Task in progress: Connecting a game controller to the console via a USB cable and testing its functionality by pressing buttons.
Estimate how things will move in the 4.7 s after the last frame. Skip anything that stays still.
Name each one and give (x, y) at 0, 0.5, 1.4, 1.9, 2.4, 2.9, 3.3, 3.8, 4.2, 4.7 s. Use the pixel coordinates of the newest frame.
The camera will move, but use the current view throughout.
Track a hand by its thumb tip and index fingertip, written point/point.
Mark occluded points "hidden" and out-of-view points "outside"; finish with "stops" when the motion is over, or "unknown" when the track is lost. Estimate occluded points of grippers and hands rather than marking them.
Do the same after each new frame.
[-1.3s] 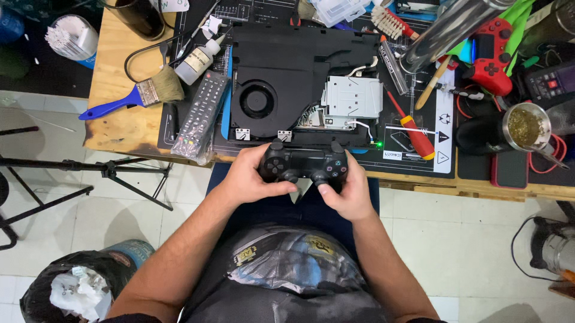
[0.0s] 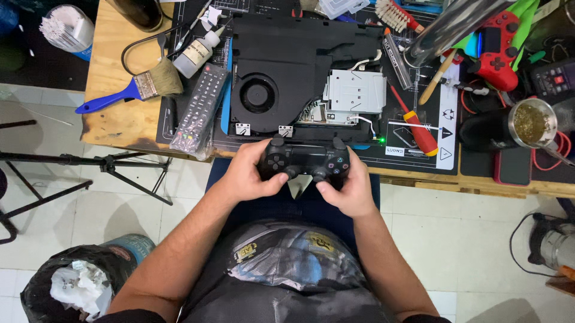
black game controller: (305, 159) (305, 159) (276, 224) (271, 227) (256, 229) (256, 233) (249, 237) (229, 317) (248, 242) (214, 250)
black USB cable: hidden hidden hidden hidden hidden hidden (435, 318) (311, 206) (330, 146) (281, 236)
left hand: (288, 174)/(283, 162) (289, 167)/(285, 159) (267, 202)/(262, 201) (266, 207)/(261, 211) (250, 207)/(250, 204) (238, 215)/(247, 211) (230, 221)/(242, 209) (215, 243)/(302, 211) (230, 180)/(272, 173) (199, 215)/(236, 195)
right hand: (317, 178)/(328, 159) (321, 178)/(327, 166) (304, 208)/(309, 179) (306, 211)/(307, 180) (395, 314)/(385, 292) outside (395, 300)/(372, 293) (321, 167)/(303, 159) (311, 148)/(305, 124) (298, 242)/(300, 235)

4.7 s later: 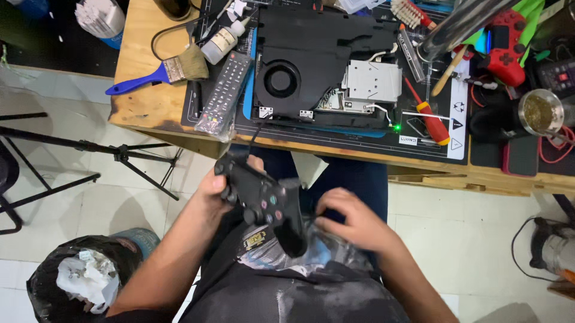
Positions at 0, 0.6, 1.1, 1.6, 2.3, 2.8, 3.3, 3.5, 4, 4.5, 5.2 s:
black game controller: (261, 199) (174, 248) (21, 276) (212, 233) (198, 242) (203, 224) (249, 220) stops
black USB cable: (301, 215) (281, 213) (223, 232) (308, 211) (304, 192) (303, 180) (299, 154) (289, 151) (286, 153) (288, 143) (288, 134)
left hand: (225, 190)/(259, 174) (128, 244)/(176, 228) (3, 250)/(54, 244) (199, 236)/(201, 214) (216, 227)/(194, 216) (205, 204)/(201, 188) (259, 149)/(262, 144) (275, 154)/(276, 153) (284, 146)/(282, 157) (282, 143)/(281, 150) (262, 132)/(252, 138)
right hand: (316, 224)/(317, 218) (365, 195)/(370, 201) (413, 187)/(404, 196) (424, 188)/(425, 181) (319, 166)/(310, 160) (302, 156)/(308, 141) (299, 152)/(302, 146) (295, 152)/(293, 146) (293, 155)/(293, 157) (290, 150)/(294, 155) (286, 134)/(295, 148)

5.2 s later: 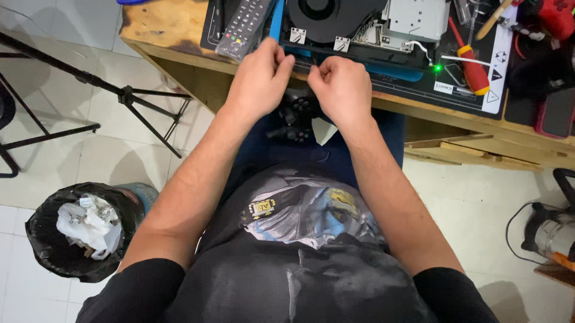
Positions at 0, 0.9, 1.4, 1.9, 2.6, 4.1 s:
black USB cable: (315, 68) (313, 65) (321, 64) (326, 67) (327, 60) (330, 66)
opened black game console: (364, 11) (364, 11) outside stops
left hand: (291, 58)/(278, 65) (288, 49)/(287, 43) (293, 47)/(294, 38) (302, 44)/(302, 37) (305, 43)/(305, 34) (307, 48)/(308, 41)
right hand: (313, 68)/(321, 85) (313, 71)/(318, 81) (320, 68)/(325, 81) (326, 72)/(333, 85) (325, 66)/(330, 84) (330, 59)/(327, 74)

